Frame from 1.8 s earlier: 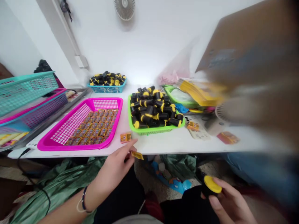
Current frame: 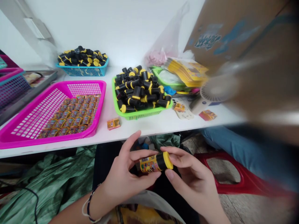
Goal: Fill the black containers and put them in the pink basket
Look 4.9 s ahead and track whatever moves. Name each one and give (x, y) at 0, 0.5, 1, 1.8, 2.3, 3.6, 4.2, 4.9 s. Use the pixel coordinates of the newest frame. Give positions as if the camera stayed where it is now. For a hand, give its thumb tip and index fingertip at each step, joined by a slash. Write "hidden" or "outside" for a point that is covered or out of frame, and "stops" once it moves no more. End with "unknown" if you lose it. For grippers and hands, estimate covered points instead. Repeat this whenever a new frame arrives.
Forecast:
black container with yellow lid: (160, 162) (159, 157) (154, 150) (151, 167) (150, 172) hidden hidden hidden
yellow printed label sleeve: (149, 164) (155, 161) (151, 153) hidden hidden hidden hidden hidden
black container with yellow lid: hidden hidden hidden hidden hidden hidden (161, 93) (165, 116)
left hand: (158, 173)/(139, 133) (159, 164)/(147, 126) (162, 157)/(138, 123) (171, 189)/(165, 143) (177, 195)/(155, 133) (85, 89)/(81, 85) (111, 135)/(121, 128) (110, 132)/(120, 125)
right hand: (167, 171)/(170, 166) (170, 158)/(165, 146) (154, 164)/(155, 146) (153, 184)/(152, 172) (159, 187)/(147, 179) (161, 128)/(156, 122) (160, 94)/(155, 85) unknown

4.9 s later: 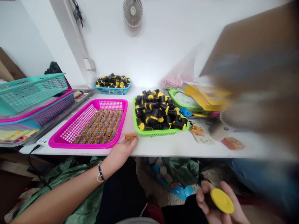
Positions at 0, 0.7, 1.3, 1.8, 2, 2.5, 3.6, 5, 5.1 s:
black container with yellow lid: (182, 140) (190, 182) (186, 185) (174, 186) (171, 186) (162, 178) (161, 186) hidden hidden
yellow printed label sleeve: (131, 137) (165, 191) (173, 195) (161, 187) (160, 186) (157, 180) hidden hidden hidden
left hand: (127, 146)/(136, 141) (168, 190)/(163, 188) (164, 191)/(159, 168) (171, 201)/(153, 162) (168, 201)/(157, 168) (171, 194)/(150, 158) (186, 211)/(172, 160) (116, 130)/(114, 128) (121, 136)/(122, 130)

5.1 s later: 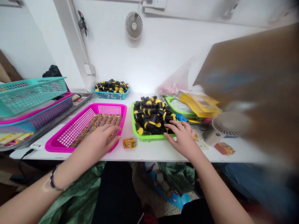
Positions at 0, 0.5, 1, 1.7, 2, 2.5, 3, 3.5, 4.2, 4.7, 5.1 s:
black container with yellow lid: hidden (186, 133) (201, 176) (186, 173) (187, 174) (180, 172) (175, 173) (183, 175) (165, 174) (166, 180) (167, 185)
yellow printed label sleeve: hidden hidden (140, 155) (164, 184) (163, 179) (162, 172) (168, 175) (173, 178) (164, 190) hidden hidden
left hand: (121, 140)/(121, 135) (128, 151)/(136, 146) (134, 158)/(142, 148) (164, 183)/(162, 168) (158, 177)/(163, 160) (161, 172)/(163, 150) (177, 186)/(165, 151) (183, 187)/(164, 147) (181, 184)/(171, 149) (184, 206)/(171, 149) (187, 208)/(163, 150)
right hand: (167, 132)/(166, 126) (184, 137)/(185, 130) (201, 183)/(203, 171) (188, 179)/(192, 168) (190, 178)/(189, 164) (181, 178)/(183, 164) (179, 184)/(179, 165) (185, 190)/(185, 170) (170, 183)/(169, 171) (168, 194)/(167, 186) (170, 196)/(161, 192)

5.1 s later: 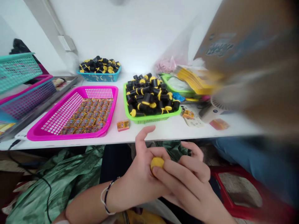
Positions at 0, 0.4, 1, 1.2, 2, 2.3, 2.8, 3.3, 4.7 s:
black container with yellow lid: (157, 165) (134, 147) hidden hidden hidden hidden hidden hidden hidden
black container with yellow lid: hidden hidden hidden hidden (182, 141) (176, 157) (175, 154) (177, 154) (160, 160)
yellow printed label sleeve: hidden hidden hidden hidden (125, 134) (144, 163) (157, 161) (159, 155) (159, 168)
left hand: (179, 181)/(155, 129) (138, 152)/(139, 143) (99, 124)/(98, 120) (116, 129)/(122, 128) (123, 139)/(131, 134) (149, 158)/(149, 160) (153, 160)/(156, 145) (147, 154)/(159, 141) (172, 169)/(144, 127)
right hand: (162, 172)/(152, 170) (155, 160)/(149, 154) (169, 136)/(166, 130) (165, 115)/(161, 109) (181, 144)/(178, 132) (177, 160)/(178, 151) (177, 156)/(177, 144) (177, 158)/(178, 143) (153, 180)/(157, 154)

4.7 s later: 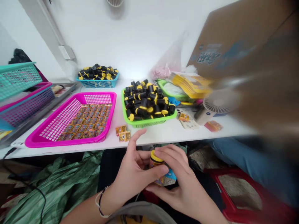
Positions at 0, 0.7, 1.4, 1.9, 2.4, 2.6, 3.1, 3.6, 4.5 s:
black container with yellow lid: (157, 162) (152, 172) (153, 174) (143, 158) hidden hidden hidden hidden hidden
black container with yellow lid: hidden hidden hidden hidden hidden hidden hidden (160, 112) (173, 145)
yellow printed label sleeve: hidden hidden hidden hidden hidden hidden hidden (125, 140) (155, 159)
left hand: (169, 169)/(142, 131) (177, 201)/(172, 149) (181, 207)/(173, 145) (151, 164)/(152, 148) (91, 133)/(91, 130) (96, 128)/(96, 123) (125, 146)/(131, 142) (120, 147)/(128, 144) (151, 159)/(154, 145)
right hand: (152, 182)/(154, 155) (154, 190)/(154, 177) (156, 189)/(152, 181) (156, 172)/(153, 161) (168, 126)/(166, 121) (156, 112)/(156, 103) (141, 108)/(141, 104) (155, 117)/(157, 108) (176, 149)/(176, 138)

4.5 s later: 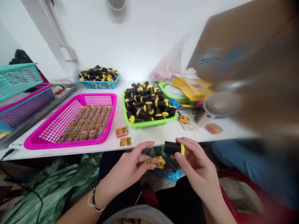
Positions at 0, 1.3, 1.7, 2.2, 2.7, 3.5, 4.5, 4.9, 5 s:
black container with yellow lid: (174, 148) (161, 161) (163, 166) (159, 159) (160, 162) (162, 164) (158, 164) stops
yellow printed label sleeve: (156, 162) (154, 163) (156, 171) (152, 164) (159, 168) (160, 172) hidden hidden hidden
left hand: (152, 162)/(155, 147) (164, 170)/(163, 154) (161, 176)/(168, 167) (161, 167)/(161, 154) (163, 164)/(156, 135) (168, 175)/(161, 138) (175, 180)/(164, 141) (174, 178)/(161, 139) (174, 179)/(163, 138)
right hand: (177, 152)/(178, 141) (164, 170)/(166, 149) (167, 175)/(171, 157) (166, 171)/(168, 153) (158, 172)/(160, 151) (153, 179)/(156, 158) (156, 181)/(157, 162) (155, 179)/(155, 163) (155, 181)/(155, 165)

